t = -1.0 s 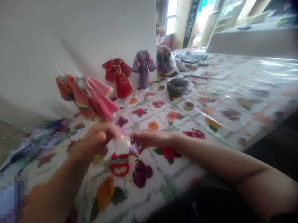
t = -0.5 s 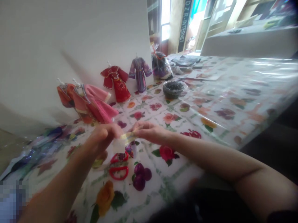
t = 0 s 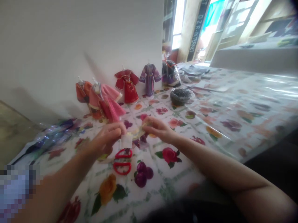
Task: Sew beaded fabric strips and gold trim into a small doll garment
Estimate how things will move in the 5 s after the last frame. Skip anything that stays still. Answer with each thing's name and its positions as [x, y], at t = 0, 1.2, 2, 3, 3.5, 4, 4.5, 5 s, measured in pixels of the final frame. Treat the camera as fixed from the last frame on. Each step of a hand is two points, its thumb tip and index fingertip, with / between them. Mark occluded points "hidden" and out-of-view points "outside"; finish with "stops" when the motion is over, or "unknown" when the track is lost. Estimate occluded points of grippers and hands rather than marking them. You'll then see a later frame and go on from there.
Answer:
purple beaded doll garment with gold trim: [136, 138] [106, 197] [104, 190] [91, 209] [100, 193] [97, 194] [99, 190] [96, 188]
left hand: [121, 130]/[123, 138] [84, 194]/[78, 197] [81, 184]/[84, 182] [53, 208]/[57, 208] [77, 182]/[81, 183] [70, 182]/[78, 181] [64, 184]/[73, 182] [63, 191]/[71, 191]
right hand: [143, 128]/[144, 128] [105, 178]/[113, 179] [101, 175]/[95, 169] [90, 188]/[101, 189] [102, 166]/[105, 167] [101, 174]/[99, 176] [105, 174]/[100, 175] [98, 166]/[94, 167]

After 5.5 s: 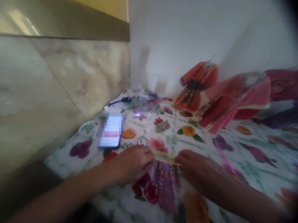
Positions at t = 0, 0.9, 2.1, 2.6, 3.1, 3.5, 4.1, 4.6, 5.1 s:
left hand: [153, 164]/[154, 165] [149, 155]/[149, 158] [147, 139]/[145, 136] stops
right hand: [187, 164]/[183, 171] [183, 148]/[180, 153] [145, 124]/[142, 121] [148, 120]/[146, 121] [141, 121]/[137, 120] [139, 121]/[138, 120] [138, 118]/[136, 118] [139, 120]/[137, 121] [140, 117]/[137, 118]

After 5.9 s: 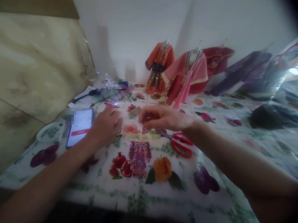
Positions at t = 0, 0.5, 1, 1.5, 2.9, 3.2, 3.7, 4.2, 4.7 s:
purple beaded doll garment with gold trim: [140, 154] [147, 154] [153, 156] [168, 157] [167, 157] [170, 159] [177, 159] [173, 159] [172, 159]
red-handled scissors: [176, 142] [176, 142] [185, 137] [202, 137] [215, 136] [215, 135] [227, 132] stops
left hand: [122, 118]/[122, 117] [156, 156]/[159, 143] [163, 165]/[165, 144] [186, 166]/[183, 144] [183, 203]/[186, 177] [179, 170]/[179, 153] [179, 158]/[177, 138] [194, 69]/[197, 73] [168, 144]/[167, 146]
right hand: [145, 127]/[142, 123] [176, 139]/[175, 137] [189, 147]/[189, 147] [210, 144]/[209, 144] [225, 137]/[225, 135] [223, 140]/[223, 138] [193, 136]/[192, 134] [188, 134]/[187, 131] [181, 133]/[181, 130]

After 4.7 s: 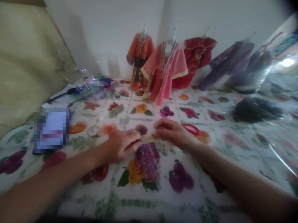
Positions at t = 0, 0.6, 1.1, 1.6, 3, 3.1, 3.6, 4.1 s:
left hand: [140, 143]/[142, 144] [150, 136]/[152, 140] [152, 132]/[155, 138] [150, 140]/[147, 143] [146, 138]/[143, 142] [144, 138]/[141, 141] [142, 138]/[139, 142] [142, 136]/[137, 139]
right hand: [156, 130]/[157, 127] [159, 137]/[157, 133] [160, 139]/[158, 134] [158, 137]/[157, 133] [157, 133]/[155, 133] [157, 134]/[154, 135] [157, 137]/[155, 136] [157, 135]/[157, 135]

